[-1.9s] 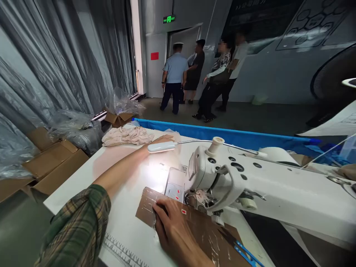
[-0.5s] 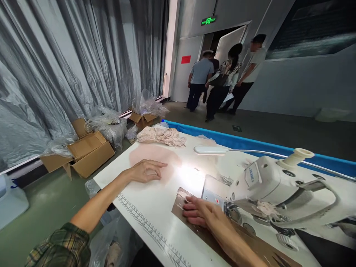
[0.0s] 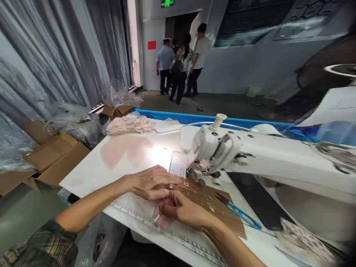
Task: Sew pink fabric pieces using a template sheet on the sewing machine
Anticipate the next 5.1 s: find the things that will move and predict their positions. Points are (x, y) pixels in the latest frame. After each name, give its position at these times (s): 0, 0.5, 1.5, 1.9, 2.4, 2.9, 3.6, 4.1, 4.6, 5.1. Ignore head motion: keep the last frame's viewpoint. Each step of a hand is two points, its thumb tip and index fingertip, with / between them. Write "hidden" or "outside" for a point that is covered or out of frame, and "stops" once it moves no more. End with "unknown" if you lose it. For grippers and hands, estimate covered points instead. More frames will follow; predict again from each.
sheer pink fabric piece: (162, 204) (184, 198) (192, 199) (186, 196) (188, 197) (189, 197) (171, 188) (170, 186) (173, 188) (174, 190)
left hand: (167, 193)/(181, 186) (163, 167)/(167, 161) (178, 204)/(175, 194) (165, 187)/(177, 188) (170, 193)/(180, 194) (176, 200)/(181, 191) (168, 178)/(166, 164) (163, 176)/(162, 161) (168, 216)/(165, 210) (174, 203)/(170, 205)
right hand: (156, 210)/(156, 207) (196, 207)/(192, 203) (204, 189)/(207, 194) (191, 178)/(194, 184) (195, 176)/(200, 186) unknown

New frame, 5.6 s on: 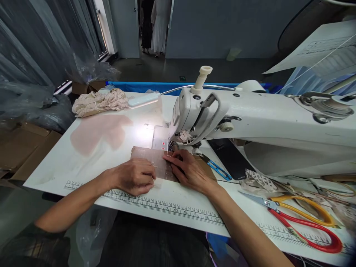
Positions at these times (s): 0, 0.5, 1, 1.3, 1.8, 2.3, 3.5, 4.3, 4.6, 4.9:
sheer pink fabric piece: (154, 163) (157, 165) (157, 165) (160, 160) (162, 149) (161, 149) (161, 145) (160, 139) (160, 135) (159, 132)
left hand: (153, 182)/(150, 186) (155, 184)/(153, 187) (155, 188)/(155, 188) (161, 165)/(160, 161) (166, 154)/(167, 146) (166, 156)/(167, 146) (166, 160)/(164, 160) (168, 156)/(165, 148) (168, 153)/(164, 146) (167, 149)/(164, 142)
right hand: (173, 164)/(163, 156) (176, 166)/(165, 160) (176, 171)/(163, 167) (175, 171)/(162, 168) (177, 165)/(166, 159) (176, 165)/(166, 159) (177, 165)/(167, 159) (176, 165)/(167, 158) (176, 164)/(166, 155) (181, 158)/(173, 151)

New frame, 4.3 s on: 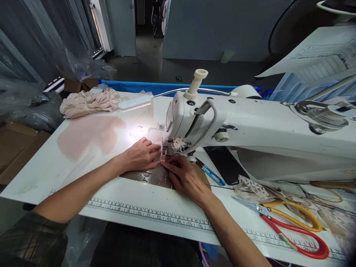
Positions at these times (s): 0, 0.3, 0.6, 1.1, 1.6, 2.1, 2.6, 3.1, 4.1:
sheer pink fabric piece: (153, 142) (153, 138) (152, 135) (152, 146) (153, 151) (154, 145) (152, 143) (152, 139) (150, 137)
left hand: (161, 161)/(159, 152) (162, 157)/(158, 150) (160, 153)/(158, 146) (159, 169)/(160, 167) (157, 170)/(159, 169) (155, 174)/(157, 171) (155, 172)/(159, 164) (155, 170)/(160, 158) (157, 166)/(160, 152)
right hand: (170, 170)/(160, 162) (169, 169)/(159, 159) (175, 163)/(166, 156) (177, 157)/(174, 158) (172, 166)/(162, 160) (171, 168)/(163, 162) (172, 169)/(162, 161) (172, 167)/(163, 158) (179, 157)/(175, 156)

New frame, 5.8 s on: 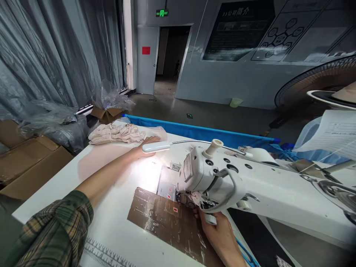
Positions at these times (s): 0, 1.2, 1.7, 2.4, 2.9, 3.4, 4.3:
sheer pink fabric piece: (154, 136) (155, 160) (157, 163) (158, 176) (151, 210) (155, 226) (155, 227)
blue thread snips: (246, 254) hidden hidden (234, 241) (190, 221) (180, 214) (172, 212)
left hand: (157, 147)/(161, 144) (154, 161)/(157, 156) (152, 159)/(158, 157) (167, 200)/(163, 204) (164, 229)/(163, 233) outside/(178, 266) outside/(165, 263)

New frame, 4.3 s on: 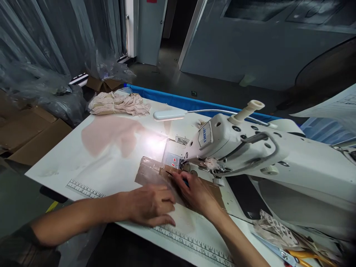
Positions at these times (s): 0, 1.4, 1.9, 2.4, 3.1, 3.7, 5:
sheer pink fabric piece: (161, 189) (165, 211) (165, 211) (165, 211) (167, 198) (162, 188) (163, 184)
blue thread snips: (179, 178) (226, 199) stops
left hand: (177, 228)/(171, 214) (171, 156)/(171, 157) unknown

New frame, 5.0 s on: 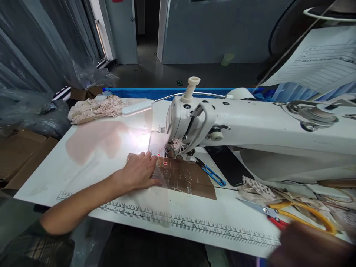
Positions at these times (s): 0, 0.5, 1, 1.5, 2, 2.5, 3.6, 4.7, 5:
sheer pink fabric piece: (151, 174) (144, 175) (143, 168) (147, 172) (149, 173) (148, 175) (152, 169) (154, 174) (160, 173)
left hand: (160, 184)/(151, 167) (157, 195)/(158, 179) (157, 171)/(154, 164) (156, 167)/(154, 159) (155, 170)/(155, 159) (155, 170)/(156, 159) (160, 178)/(161, 174) (146, 199)/(142, 204) (168, 205)/(163, 186)

